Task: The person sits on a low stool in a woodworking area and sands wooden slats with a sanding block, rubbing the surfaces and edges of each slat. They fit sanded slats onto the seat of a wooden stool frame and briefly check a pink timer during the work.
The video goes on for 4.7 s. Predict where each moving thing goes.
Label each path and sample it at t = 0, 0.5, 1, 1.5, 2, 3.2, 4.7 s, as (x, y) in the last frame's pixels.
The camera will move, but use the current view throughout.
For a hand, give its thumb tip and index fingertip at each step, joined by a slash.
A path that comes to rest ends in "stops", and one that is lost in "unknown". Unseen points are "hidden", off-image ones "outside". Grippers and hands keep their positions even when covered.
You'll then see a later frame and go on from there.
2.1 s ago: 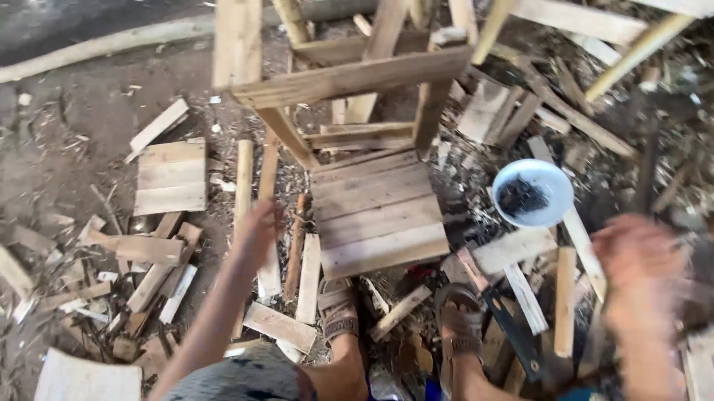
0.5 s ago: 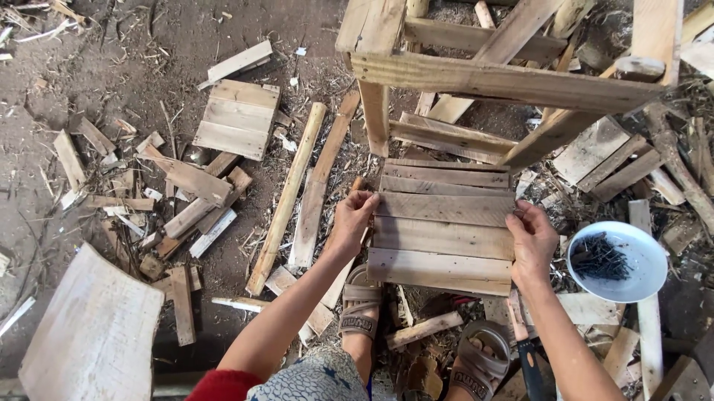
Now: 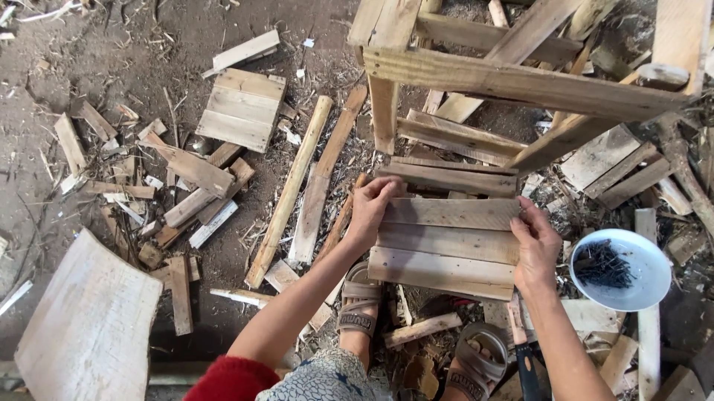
narrow grey-brown slat: (452, 213) (446, 214) (451, 218) (463, 211) (472, 210) (257, 221) (257, 221)
left hand: (397, 189)/(399, 180) (388, 191)/(389, 179) (375, 176)/(375, 182) (397, 179)/(388, 170) (407, 208)/(406, 201) (309, 253)/(290, 233) (291, 243)/(291, 233)
right hand: (509, 219)/(520, 195) (508, 220)/(518, 203) (498, 232)/(501, 221) (505, 228)/(507, 214) (504, 222)/(507, 211) (499, 227)/(503, 209) (504, 231)/(500, 220)

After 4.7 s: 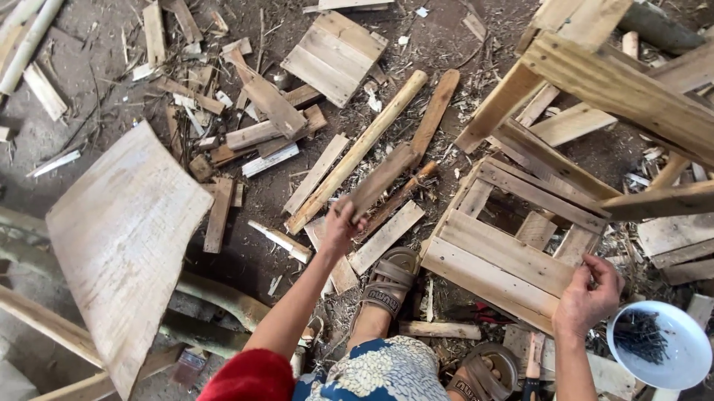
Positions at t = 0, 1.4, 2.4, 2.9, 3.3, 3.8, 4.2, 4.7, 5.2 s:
wide brown slat with broken end: (269, 98) (269, 98) (276, 93) (495, 269) (548, 208) (537, 207) (531, 207) (536, 211) (537, 214)
short pale slat: (386, 237) (391, 201) (402, 215) stops
left hand: (351, 202)/(351, 192) (350, 212)/(360, 211) (271, 122)/(276, 120) (387, 246)/(398, 245) (460, 188)/(457, 171) (466, 183)/(466, 183) (462, 193)/(456, 197) (468, 195)/(464, 194) (470, 198)/(466, 195)
right hand: (581, 269)/(584, 258) (581, 261)/(578, 255) (573, 262)/(571, 254) (565, 277)/(586, 233) (607, 258)/(591, 267) (589, 255)/(576, 275) (578, 251)/(572, 273) (590, 251)/(589, 256) (590, 258)/(591, 260)

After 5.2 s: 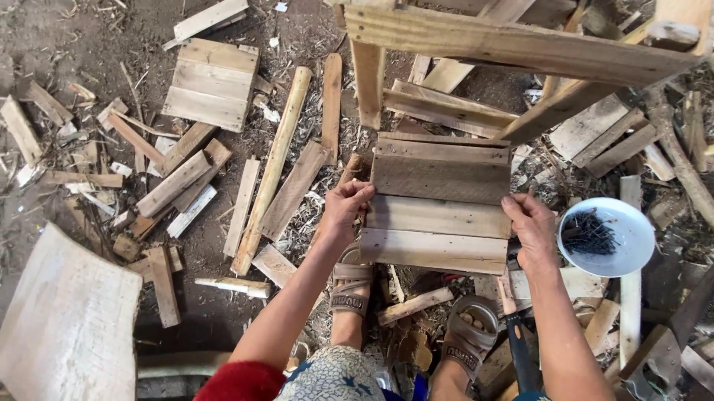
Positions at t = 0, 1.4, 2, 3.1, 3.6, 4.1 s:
wide brown slat with broken end: (441, 179) (407, 233) (355, 279) (310, 268) (277, 251) (286, 254)
left hand: (375, 189)/(372, 187) (236, 238)/(229, 238) (233, 246)/(232, 244) (253, 248)/(260, 248) (231, 244)/(231, 247) (234, 247)/(242, 252)
right hand: (504, 199)/(506, 200) (472, 277)/(472, 283) (412, 304)/(403, 301) (360, 287)/(359, 289) (559, 301)/(559, 305) (575, 281)/(578, 278)

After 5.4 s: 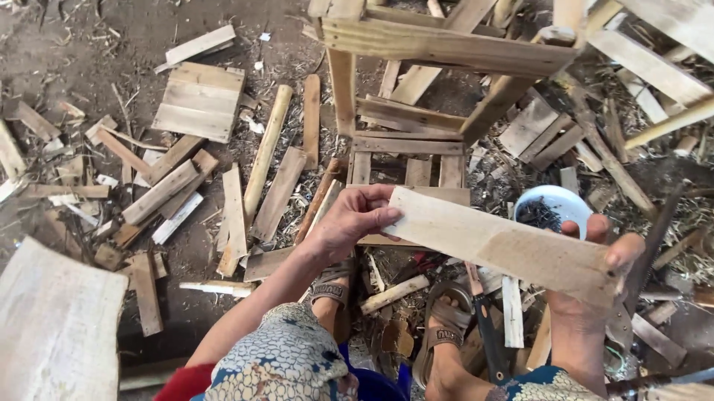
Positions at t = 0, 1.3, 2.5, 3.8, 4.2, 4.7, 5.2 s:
wide pale slat: (500, 245) (398, 166) stops
left hand: (395, 215)/(407, 194) (341, 169)/(337, 160) (338, 171)/(335, 169) (340, 168)/(335, 161) stops
right hand: (605, 279)/(612, 266) (458, 175)/(464, 168) (462, 177)/(465, 174) (458, 179)/(457, 163) (443, 174)/(456, 158) (455, 169)/(459, 158) (457, 174)/(461, 168)

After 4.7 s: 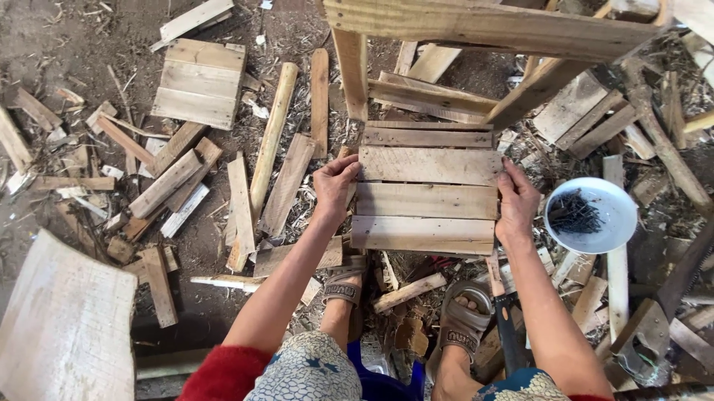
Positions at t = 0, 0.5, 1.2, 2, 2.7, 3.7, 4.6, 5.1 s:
left hand: (361, 165)/(357, 155) (360, 165)/(356, 156) (361, 165)/(356, 157) (361, 169)/(360, 163) (406, 185)/(400, 151) (357, 200)/(348, 170) (363, 198)/(357, 172) (363, 199)/(357, 172)
right hand: (497, 173)/(504, 159) (499, 175)/(504, 168) (493, 174)/(499, 170) (502, 177)/(495, 181) (454, 179)/(462, 149) (504, 196)/(525, 177) (486, 206)/(501, 189) (498, 184)/(500, 177)

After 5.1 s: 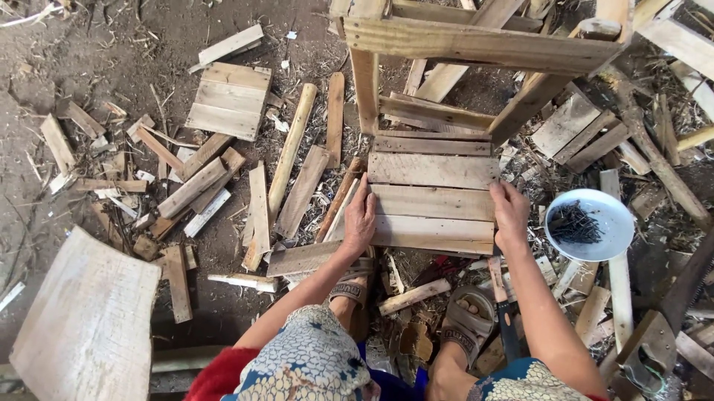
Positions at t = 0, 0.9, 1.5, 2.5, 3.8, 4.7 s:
wide pale slat: (432, 170) (429, 168) (428, 170) (398, 177) (485, 84) outside
long curved machete: hidden hidden (670, 395) (670, 395) outside (583, 65)
left hand: (371, 196)/(366, 172) (370, 192)/(364, 170) (379, 190)/(364, 158) (460, 186)/(460, 173) (488, 101)/(498, 82) (509, 0)/(493, 7)
right hand: (494, 186)/(497, 181) (490, 182)/(498, 169) (482, 182)/(493, 174) (513, 284)/(515, 275) (713, 393)/(641, 369) (524, 207)/(558, 163)

